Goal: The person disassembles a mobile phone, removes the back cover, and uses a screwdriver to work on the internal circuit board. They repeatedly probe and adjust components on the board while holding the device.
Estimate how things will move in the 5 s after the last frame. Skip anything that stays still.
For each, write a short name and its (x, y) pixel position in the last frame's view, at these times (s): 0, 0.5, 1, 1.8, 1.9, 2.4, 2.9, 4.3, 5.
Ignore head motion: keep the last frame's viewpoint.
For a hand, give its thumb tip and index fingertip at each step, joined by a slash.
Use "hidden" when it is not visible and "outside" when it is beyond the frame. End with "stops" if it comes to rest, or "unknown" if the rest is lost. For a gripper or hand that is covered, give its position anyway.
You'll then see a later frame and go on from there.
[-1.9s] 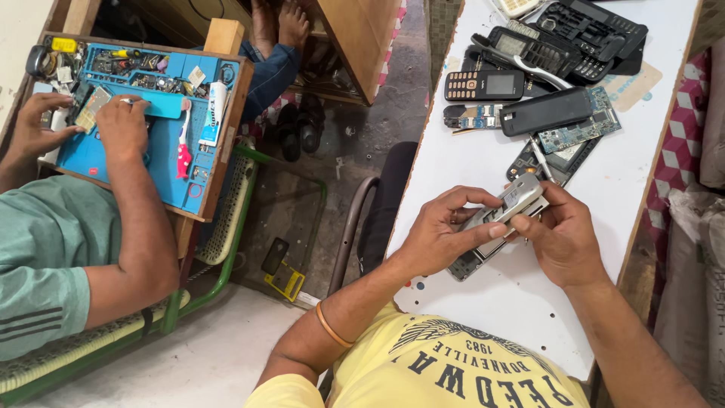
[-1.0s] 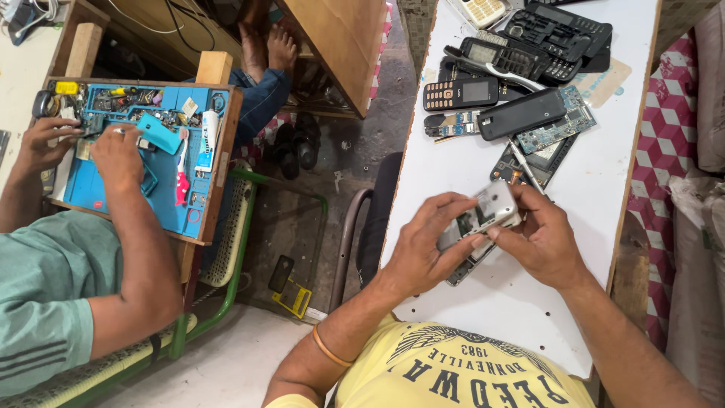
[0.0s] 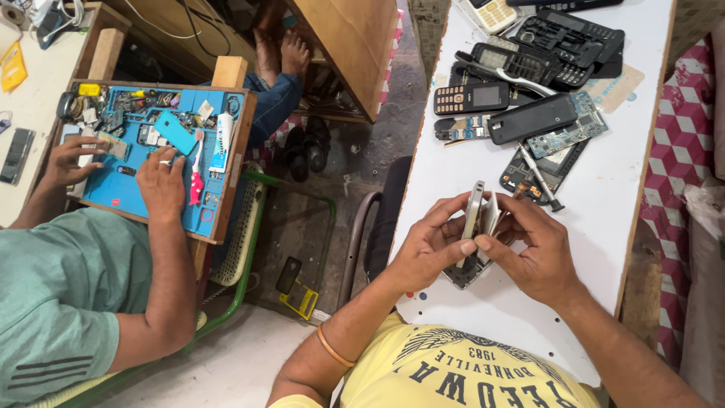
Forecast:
silver phone back housing: (471, 218) (466, 225) (456, 228) (437, 200) (440, 200) (460, 190) (463, 189) (456, 194) (456, 194)
green circuit board with speaker: (491, 220) (485, 228) (482, 233) (540, 215) (544, 212) (569, 200) (572, 200) (609, 194) (597, 198)
grey phone front housing with keypad: (469, 267) (469, 267) (469, 267) (469, 267) (469, 267) (469, 267) (469, 267) (460, 236) (447, 209)
copper screwdriver: (517, 197) (503, 208) (504, 215) hidden hidden hidden hidden (588, 188) (582, 196)
left hand: (472, 246)/(473, 195) (465, 258)/(467, 206) (458, 253)/(459, 201) (411, 192)/(454, 186) (412, 193)/(454, 188) (465, 219)/(456, 185) (470, 213)/(455, 168) (443, 251)/(445, 231) (418, 219)/(454, 224)
right hand: (480, 243)/(490, 197) (475, 249)/(481, 221) (479, 260)/(484, 223) (545, 230)/(542, 199) (560, 228)/(552, 196) (600, 208)/(566, 178) (603, 212)/(566, 185) (641, 201)/(609, 178) (629, 210)/(592, 190)

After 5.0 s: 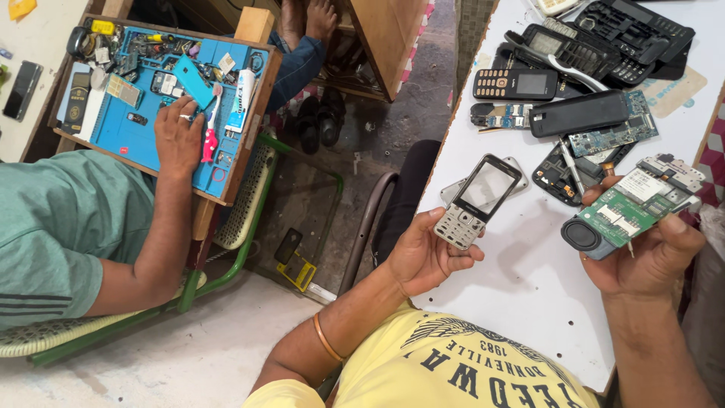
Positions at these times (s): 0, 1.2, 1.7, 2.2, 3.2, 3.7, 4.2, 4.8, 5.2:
silver phone back housing: (480, 187) (500, 213) (485, 165) (491, 167) (496, 178) (485, 184) (488, 181) (508, 202) (508, 202)
green circuit board with speaker: (632, 205) (642, 230) (638, 202) (633, 205) (633, 206) (635, 205) (632, 207) (574, 214) (534, 211)
grey phone front housing with keypad: (478, 202) (521, 268) stops
copper screwdriver: (616, 202) hidden hidden (624, 211) (624, 209) (625, 208) (623, 210) (584, 219) (567, 220)
left hand: (438, 209)/(475, 217) (498, 251)/(484, 198) (460, 187)/(474, 172) (446, 174)/(493, 181) (447, 177)/(489, 190) (439, 179)/(481, 190) (490, 221)/(477, 207) (520, 247)/(527, 206) (491, 217)/(497, 193)
right hand: (666, 221)/(628, 195) (685, 231)/(648, 209) (673, 213)/(632, 187) (672, 219)/(632, 189) (668, 220)/(638, 189) (670, 220)/(635, 190) (669, 223)/(633, 192) (599, 234)/(581, 186) (567, 224)/(554, 192)

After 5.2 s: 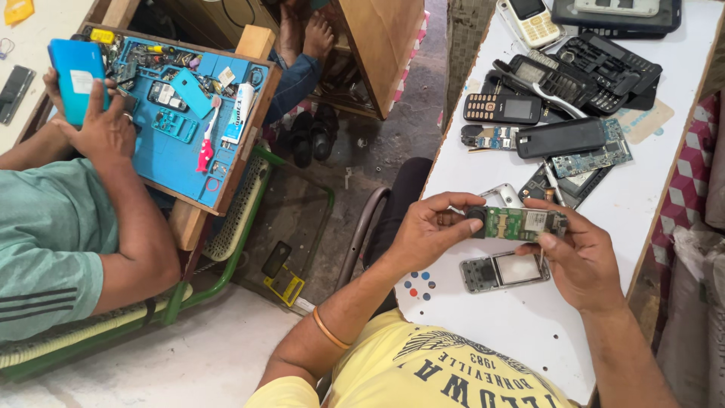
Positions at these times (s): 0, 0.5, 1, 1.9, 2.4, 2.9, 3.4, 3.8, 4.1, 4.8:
green circuit board with speaker: (515, 223) (518, 220) (486, 221) (494, 216) (496, 224) (507, 231) (506, 223) (498, 216) (498, 208) (508, 217)
copper screwdriver: (545, 232) (533, 236) (521, 240) (527, 231) (536, 231) (547, 229) (539, 233) (634, 167) (624, 133) (613, 109)
black phone back cover: (561, 137) (561, 137) (561, 137) (561, 137) (561, 137) (561, 137) (561, 137) (561, 137) (561, 137) (544, 118)
blue smartphone circuit board: (595, 155) (595, 155) (595, 155) (595, 155) (595, 155) (595, 155) (595, 155) (595, 155) (595, 155) (586, 102)
left hand: (476, 227)/(482, 205) (490, 240)/(490, 205) (479, 224)/(471, 174) (478, 231)/(486, 208) (480, 238)/(489, 212) (491, 242)/(498, 221) (491, 234)/(498, 212) (487, 230)/(494, 203) (488, 225)/(493, 200) (495, 233)/(503, 207)
right hand: (545, 236)/(533, 206) (547, 230)/(538, 215) (516, 254)/(503, 236) (520, 244)/(511, 232) (534, 243)/(520, 229) (546, 256)/(535, 237) (546, 257)/(531, 241) (613, 188)/(602, 170) (595, 166)/(604, 123) (577, 136)/(601, 130)

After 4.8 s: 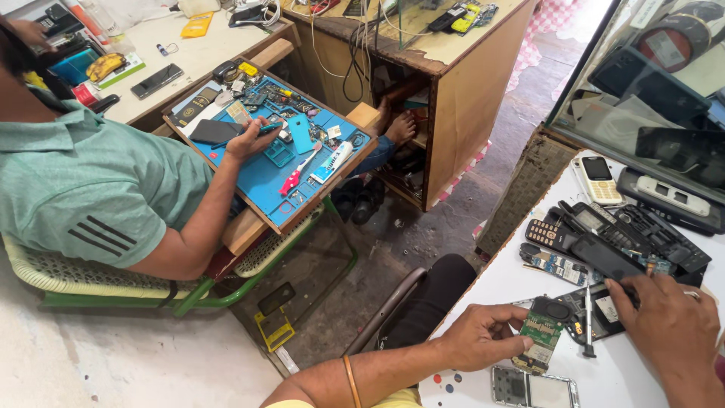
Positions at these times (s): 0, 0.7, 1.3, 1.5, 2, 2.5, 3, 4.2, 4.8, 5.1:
green circuit board with speaker: (540, 334) (525, 314) (529, 317) (527, 298) (545, 236) (565, 237) (522, 298) stops
copper screwdriver: (649, 274) (640, 351) (620, 326) (621, 323) (625, 317) (631, 317) (624, 387) (607, 396) (608, 357) (576, 337)
black phone back cover: (609, 261) (643, 261) stops
blue smartphone circuit board: (648, 261) (675, 275) stops
black smartphone chassis: (595, 312) (597, 305) (600, 304) (603, 301) (598, 304) (600, 304) (610, 310) stops
left hand: (525, 345)/(537, 324) (514, 326)/(522, 308) (519, 330)/(527, 307) (515, 309)/(519, 290) (538, 245)/(544, 230) (558, 244)/(557, 228) (514, 304)/(522, 284) (517, 315)/(524, 293) stops
right hand: (612, 285)/(635, 288) (614, 357)/(614, 335) (585, 340)/(599, 328) (585, 337)/(603, 337) (580, 338)/(606, 321) (580, 331)/(611, 322) (622, 386)/(611, 359) (598, 388)/(603, 389) (595, 351)/(596, 334) (563, 332)/(566, 317)

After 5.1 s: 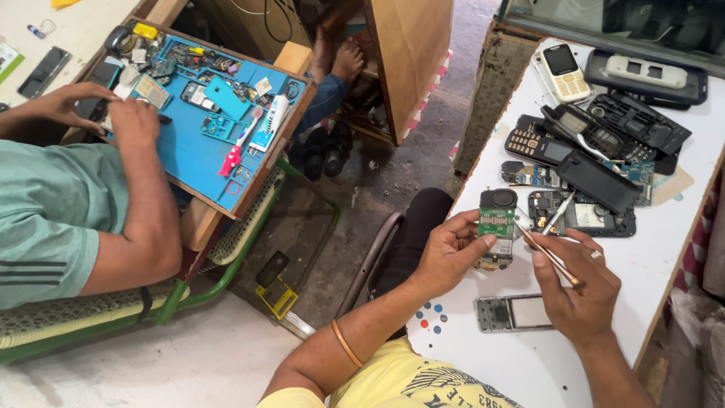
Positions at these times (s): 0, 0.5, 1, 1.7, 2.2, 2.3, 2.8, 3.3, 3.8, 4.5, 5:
green circuit board with speaker: (495, 229) (498, 233) (499, 235) (500, 242) (510, 255) (512, 260) (512, 251) (492, 230) stops
copper screwdriver: (548, 255) (541, 260) (543, 265) (546, 270) (590, 264) (576, 262) (566, 259) (543, 272) (529, 268) (516, 265) (517, 272)
left hand: (491, 241)/(495, 217) (493, 243)/(497, 220) (492, 246)/(497, 223) (491, 250)/(497, 227) (495, 262)/(511, 238) (502, 265)/(514, 243) (496, 257)/(503, 228) (472, 231)/(470, 226) (475, 233)/(474, 230) (478, 236)/(477, 231) (478, 234)/(478, 225)
right hand: (535, 253)/(536, 237) (528, 259)/(527, 243) (528, 262)/(528, 247) (534, 262)/(528, 257) (574, 252)/(578, 240) (559, 249)/(563, 239) (544, 252)/(554, 237) (529, 262)/(535, 250) (516, 260)/(520, 246) (507, 265)/(507, 246) (506, 267)/(505, 249)

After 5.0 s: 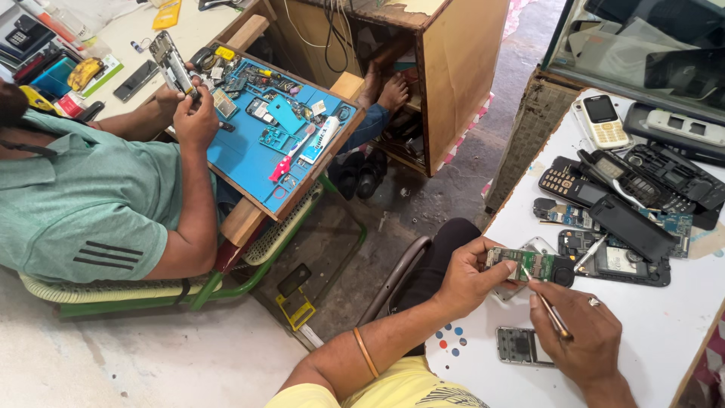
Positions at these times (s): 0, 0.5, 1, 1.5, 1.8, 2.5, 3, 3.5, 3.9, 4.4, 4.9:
copper screwdriver: (548, 306) (547, 308) (569, 302) (564, 305) (562, 312) (556, 308) (556, 310) (545, 312) stops
left hand: (510, 264)/(511, 256) (511, 263)/(513, 252) (508, 260)/(509, 238) (507, 259)/(508, 241) (506, 258)/(505, 240) (506, 262)/(498, 246) stops
right hand: (536, 299)/(538, 281) (535, 301)/(536, 286) (557, 294)/(561, 280) (555, 293)/(555, 280) (551, 298)/(549, 285) (541, 302)/(543, 287) stops

